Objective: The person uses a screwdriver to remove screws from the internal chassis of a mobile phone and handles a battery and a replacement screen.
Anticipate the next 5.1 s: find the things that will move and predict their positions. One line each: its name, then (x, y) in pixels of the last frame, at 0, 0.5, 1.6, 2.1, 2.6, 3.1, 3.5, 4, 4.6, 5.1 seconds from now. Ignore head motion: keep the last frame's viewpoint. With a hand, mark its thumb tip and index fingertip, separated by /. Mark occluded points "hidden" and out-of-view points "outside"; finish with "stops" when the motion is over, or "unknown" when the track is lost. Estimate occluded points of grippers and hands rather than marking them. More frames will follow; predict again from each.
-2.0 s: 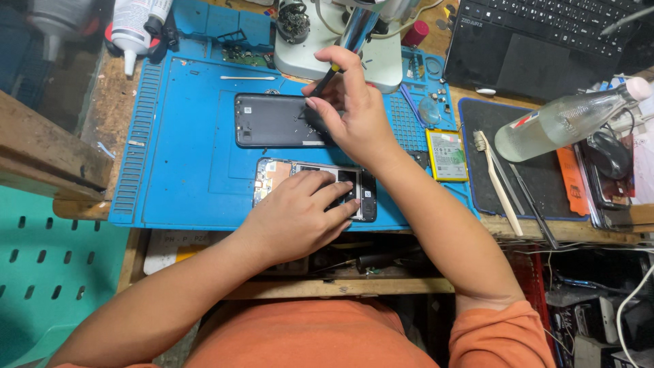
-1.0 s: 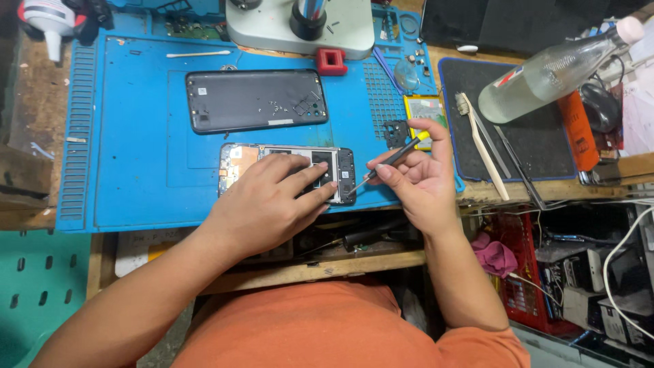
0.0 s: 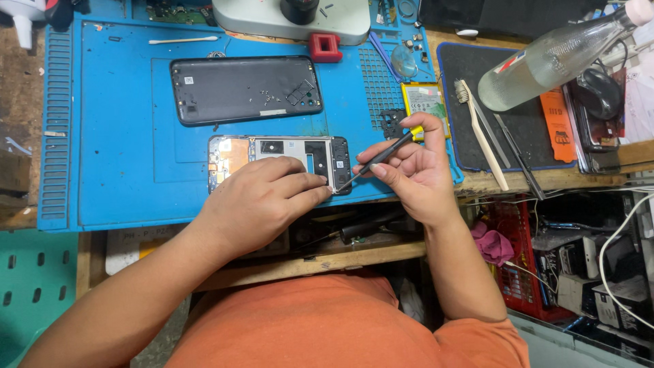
black screwdriver with yellow cap: (376, 160) (377, 161) (380, 161) (379, 170) (355, 190) (361, 188) (360, 180) (352, 189) (353, 185) (320, 67)
right hand: (377, 167)/(403, 123) (378, 168)/(402, 122) (379, 170)/(405, 123) (372, 184)/(399, 141) (359, 200)/(356, 184) (340, 195)/(362, 160) (341, 208)/(365, 163) (353, 200)/(355, 178) (351, 200)/(361, 162) (312, 86)/(333, 22)

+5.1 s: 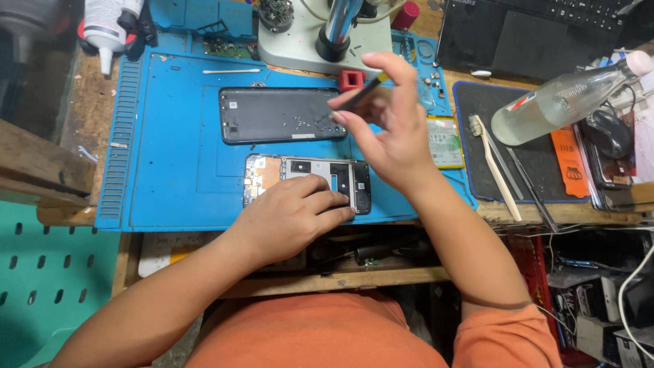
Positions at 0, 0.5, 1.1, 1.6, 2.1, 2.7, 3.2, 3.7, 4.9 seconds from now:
black screwdriver with yellow cap: (356, 99) (310, 87) (388, 87) (421, 166) (415, 167) (415, 167) (415, 167) (414, 167) (396, 181)
right hand: (346, 114)/(371, 64) (302, 102)/(319, 48) (368, 102)/(415, 48) (410, 172)/(450, 128) (404, 173)/(442, 128) (404, 171)/(444, 128) (406, 172)/(444, 130) (406, 174)/(444, 130) (384, 196)/(398, 168)

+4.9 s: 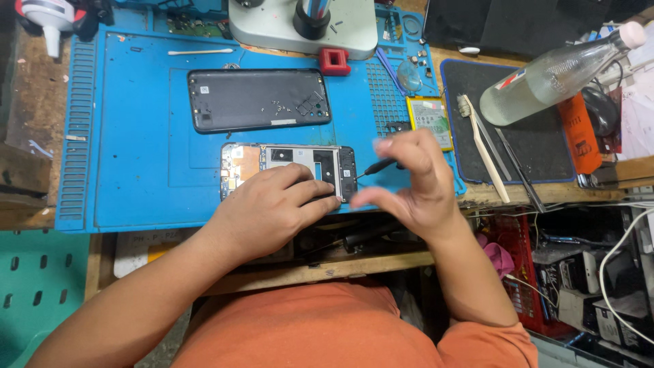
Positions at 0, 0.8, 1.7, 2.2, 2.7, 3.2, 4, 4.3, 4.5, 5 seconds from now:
black screwdriver with yellow cap: (380, 166) (376, 170) (372, 168) (359, 107) (287, 66) (290, 63) (316, 53) (313, 51) (308, 60) (354, 51)
left hand: (310, 216)/(335, 198) (308, 216)/(332, 197) (309, 216)/(333, 199) (309, 216)/(332, 199) (307, 216)/(329, 199) (307, 216)/(329, 198) (269, 138)/(268, 124) (257, 115)/(244, 95) (267, 110)/(256, 99) (250, 104)/(249, 95)
right hand: (369, 182)/(381, 152) (369, 181)/(377, 147) (365, 173)/(373, 147) (344, 122)/(378, 71) (276, 81)/(289, 15) (281, 79)/(296, 12) (307, 63)/outside (305, 63)/(341, 1) (299, 69)/(332, 9) (344, 65)/outside

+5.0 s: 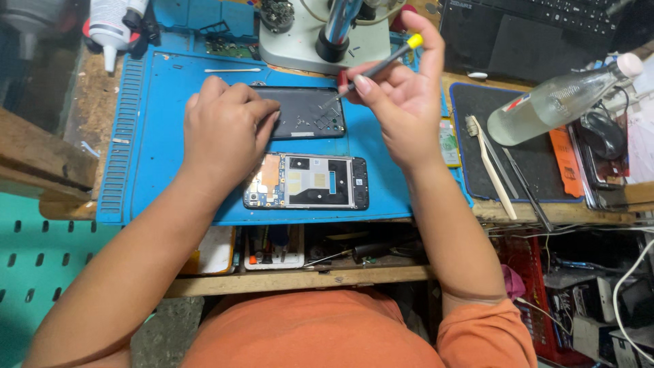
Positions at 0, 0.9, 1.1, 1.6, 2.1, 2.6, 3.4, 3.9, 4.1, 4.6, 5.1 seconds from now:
black screwdriver with yellow cap: (371, 73) (410, 177) (411, 177) (409, 177) (411, 178) (411, 178) (411, 180) (408, 193) (390, 211) (388, 201) (383, 203)
left hand: (276, 115)/(275, 108) (301, 163)/(304, 156) (303, 165)/(304, 157) (304, 167)/(306, 158) (302, 167)/(303, 161) (301, 168)/(303, 163) (301, 169)/(304, 162) (301, 171)/(302, 164) (299, 171)/(304, 163) (301, 173)/(301, 166) (307, 206)/(306, 186)
right hand: (362, 84)/(409, 26) (397, 183)/(436, 136) (398, 182)/(436, 137) (397, 182)/(435, 138) (398, 182)/(436, 138) (398, 183)/(436, 139) (397, 183)/(435, 139) (387, 199)/(432, 162) (393, 223)/(382, 213) (384, 219)/(394, 193) (385, 207)/(386, 191)

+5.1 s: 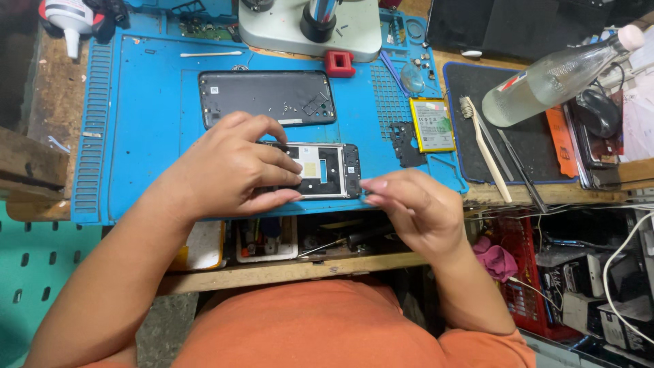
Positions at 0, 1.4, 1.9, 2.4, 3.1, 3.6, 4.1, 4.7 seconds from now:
black screwdriver with yellow cap: (374, 192) (380, 188) (386, 186) (360, 177) (297, 51) (272, 63) (350, 104) (425, 140)
opened phone chassis: (294, 172) (294, 172) (297, 168) (279, 171) (295, 171) stops
left hand: (295, 198)/(293, 177) (293, 196)/(292, 179) (289, 195)/(290, 178) (277, 184)/(289, 157) (210, 122)/(210, 112) (211, 120)/(212, 110) (234, 162)/(228, 132) (246, 220)/(235, 158)
right hand: (377, 196)/(377, 180) (373, 208)/(392, 182) (380, 193)/(401, 169) (352, 185)/(370, 155) (291, 70)/outside (268, 78)/(275, 19) (344, 109)/(377, 57) (426, 137)/(453, 108)

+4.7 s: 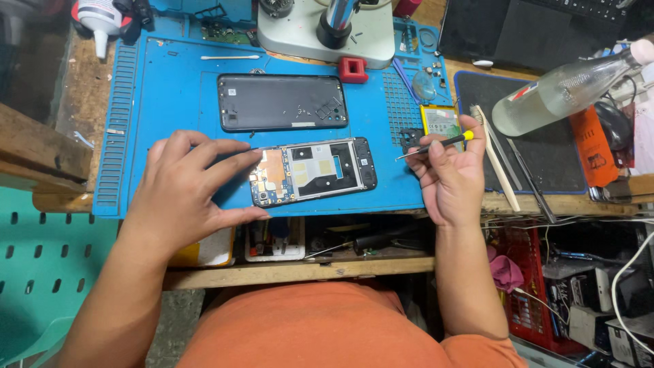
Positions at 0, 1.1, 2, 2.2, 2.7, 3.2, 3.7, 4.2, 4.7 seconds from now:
black screwdriver with yellow cap: (437, 145) (356, 86) (323, 98) stops
yellow-edged phone battery: (440, 125) (440, 125) (440, 125) (440, 125) (440, 125) (439, 130) (334, 173) (320, 172) (317, 169)
left hand: (262, 217)/(254, 157) (260, 208)/(255, 156) (264, 207)/(270, 158) (265, 209)/(271, 158) (266, 204)/(268, 156) stops
right hand: (438, 142)/(465, 115) (356, 88)/(378, 73) (331, 103)/(339, 78) (312, 171)/(304, 138) (333, 178)/(345, 133) (425, 144)/(450, 120) (351, 208)/(337, 181) (341, 202)/(319, 184) (330, 205)/(314, 179)

